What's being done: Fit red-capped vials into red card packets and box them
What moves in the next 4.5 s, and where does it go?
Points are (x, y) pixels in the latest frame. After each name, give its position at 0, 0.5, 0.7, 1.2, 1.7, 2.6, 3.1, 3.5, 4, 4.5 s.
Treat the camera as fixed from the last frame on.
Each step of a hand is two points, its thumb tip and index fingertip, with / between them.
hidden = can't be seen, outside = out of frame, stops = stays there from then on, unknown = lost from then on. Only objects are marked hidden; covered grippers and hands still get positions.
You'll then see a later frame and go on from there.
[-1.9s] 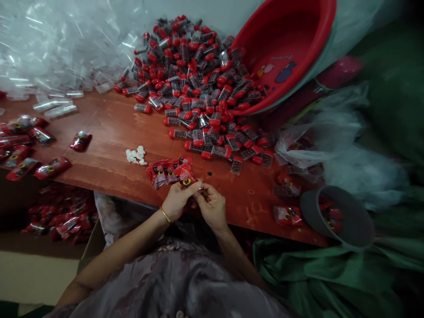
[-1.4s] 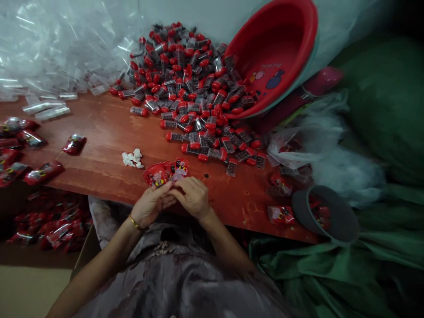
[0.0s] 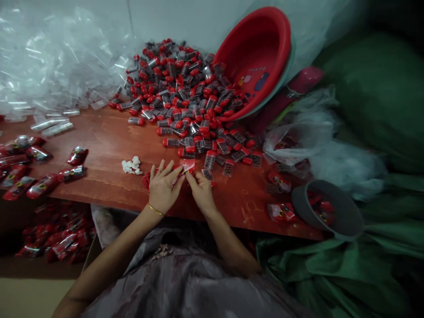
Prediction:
red card packet: (187, 168) (185, 179) (180, 180) (182, 186) (189, 191) (195, 171) (189, 173) (187, 177) (182, 172) (174, 177)
red-capped vial: (208, 177) (208, 177) (208, 177) (205, 183) (202, 204) (199, 188) (201, 187) (197, 191) (191, 185) (179, 182)
left hand: (183, 176)/(182, 166) (187, 181)/(182, 181) (182, 178)/(177, 180) (181, 175)/(180, 178) (188, 182)/(185, 185) unknown
right hand: (189, 174)/(186, 177) (187, 182)/(188, 192) (194, 181)/(189, 183) (207, 188)/(204, 183) (202, 206)/(200, 210) (200, 193)/(197, 194) (202, 191)/(198, 194) (199, 191)/(196, 197) (192, 192)/(188, 192) (181, 185)/(189, 191)

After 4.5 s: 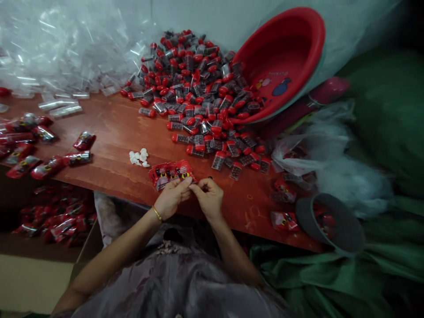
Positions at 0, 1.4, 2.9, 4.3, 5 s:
red card packet: (185, 174) (76, 169) stops
red card packet: hidden (183, 172) (198, 169) (202, 185) (204, 175)
red-capped vial: hidden (216, 179) hidden (210, 199) (206, 187)
left hand: (194, 179)/(192, 186) (185, 172)/(187, 167) (189, 162)/(188, 162) (202, 180)/(196, 183) (205, 181)/(202, 183)
right hand: (190, 183)/(196, 190) (208, 191)/(207, 186) (206, 171)/(202, 181) (213, 200)/(211, 196) (212, 190)/(211, 190)

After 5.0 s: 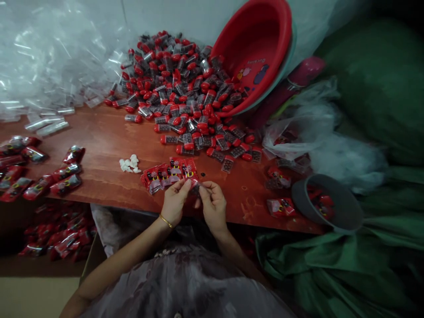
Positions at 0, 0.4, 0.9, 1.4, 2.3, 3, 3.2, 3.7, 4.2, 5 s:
red card packet: (189, 174) (189, 174) (185, 172) (181, 179) (98, 168) (61, 176) stops
red card packet: hidden hidden hidden hidden (175, 170) (175, 170) (175, 170) (174, 171) (181, 165) (188, 174)
red-capped vial: hidden hidden hidden (226, 163) (227, 164) (209, 176) stops
right hand: (201, 187)/(202, 187) (202, 187)/(203, 187) (198, 184)/(199, 183) (196, 192)/(195, 190) (215, 167)/(223, 157) (202, 184)/(207, 172) (203, 183)/(207, 171) (206, 183)/(208, 173) (185, 168)/(186, 179) (208, 180)/(213, 177)

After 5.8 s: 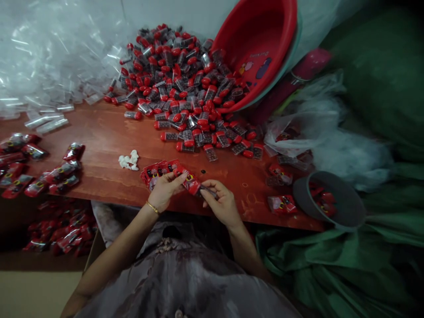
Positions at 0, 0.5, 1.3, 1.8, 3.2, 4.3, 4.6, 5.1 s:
red card packet: (187, 181) (185, 172) (185, 176) (81, 171) stops
red-capped vial: (201, 189) (195, 180) (190, 180) hidden hidden hidden hidden hidden
red card packet: hidden hidden hidden (176, 170) (177, 169) (182, 175) (185, 176) (189, 182)
red-capped vial: (210, 153) (210, 153) (210, 153) (208, 162) (210, 173) (212, 173) (212, 178) (201, 193)
left hand: (191, 176)/(188, 174) (192, 177)/(191, 183) (191, 187)/(193, 190) (84, 167)/(96, 165) (178, 166)/(178, 162) (182, 169)/(178, 171) (184, 168)/(181, 172) (190, 175)/(187, 176)
right hand: (202, 190)/(202, 187) (197, 184)/(197, 181) (184, 189)/(190, 181) (206, 174)/(206, 162) (200, 184)/(202, 174) (204, 178)/(213, 166) (215, 183)/(211, 178) (207, 193)/(201, 193)

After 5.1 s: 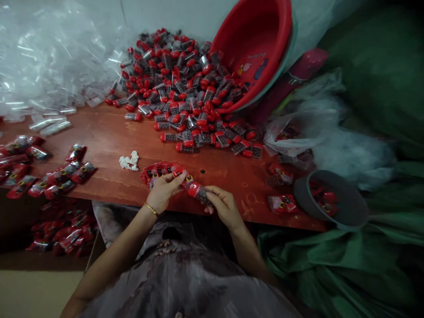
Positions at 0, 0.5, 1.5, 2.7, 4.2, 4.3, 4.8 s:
red card packet: (187, 181) (184, 173) (182, 170) (178, 172) (70, 179) stops
red-capped vial: (199, 193) (193, 188) (193, 181) (184, 176) hidden hidden hidden
red card packet: hidden hidden hidden hidden (174, 173) (174, 173) (183, 169)
left hand: (187, 175)/(185, 176) (185, 174)/(184, 180) (189, 176)/(189, 179) (186, 175)/(187, 178) (177, 173)/(178, 168) (177, 173)/(179, 166) (179, 170)/(181, 164)
right hand: (206, 193)/(199, 192) (200, 191)/(192, 190) (196, 188)/(189, 186) (187, 185)/(189, 181) (206, 184)/(204, 179) (206, 183)/(203, 179) (191, 174)/(188, 168)

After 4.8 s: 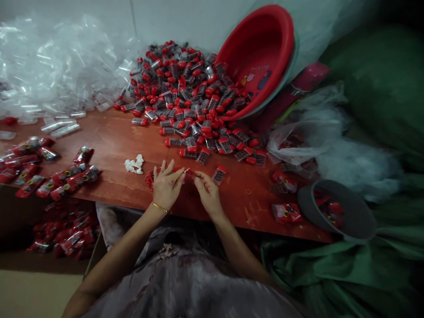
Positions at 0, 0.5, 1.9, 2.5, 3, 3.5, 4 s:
red card packet: (187, 174) (189, 182) (191, 184) (186, 178) (183, 178) (189, 176) (188, 176)
red-capped vial: (219, 175) (219, 175) (208, 193) (200, 188) (196, 185) (196, 192) (198, 189)
left hand: (184, 175)/(185, 169) (192, 176)/(189, 177) (192, 177)/(190, 177) (196, 179)/(195, 185) (193, 175)/(198, 185) (198, 183)/(199, 187) (203, 186)/(203, 187)
right hand: (196, 179)/(192, 173) (196, 179)/(192, 186) (210, 195)/(209, 192) (200, 188)/(199, 189) (198, 187)/(192, 185) (192, 195)/(191, 197) (195, 192)/(193, 195)

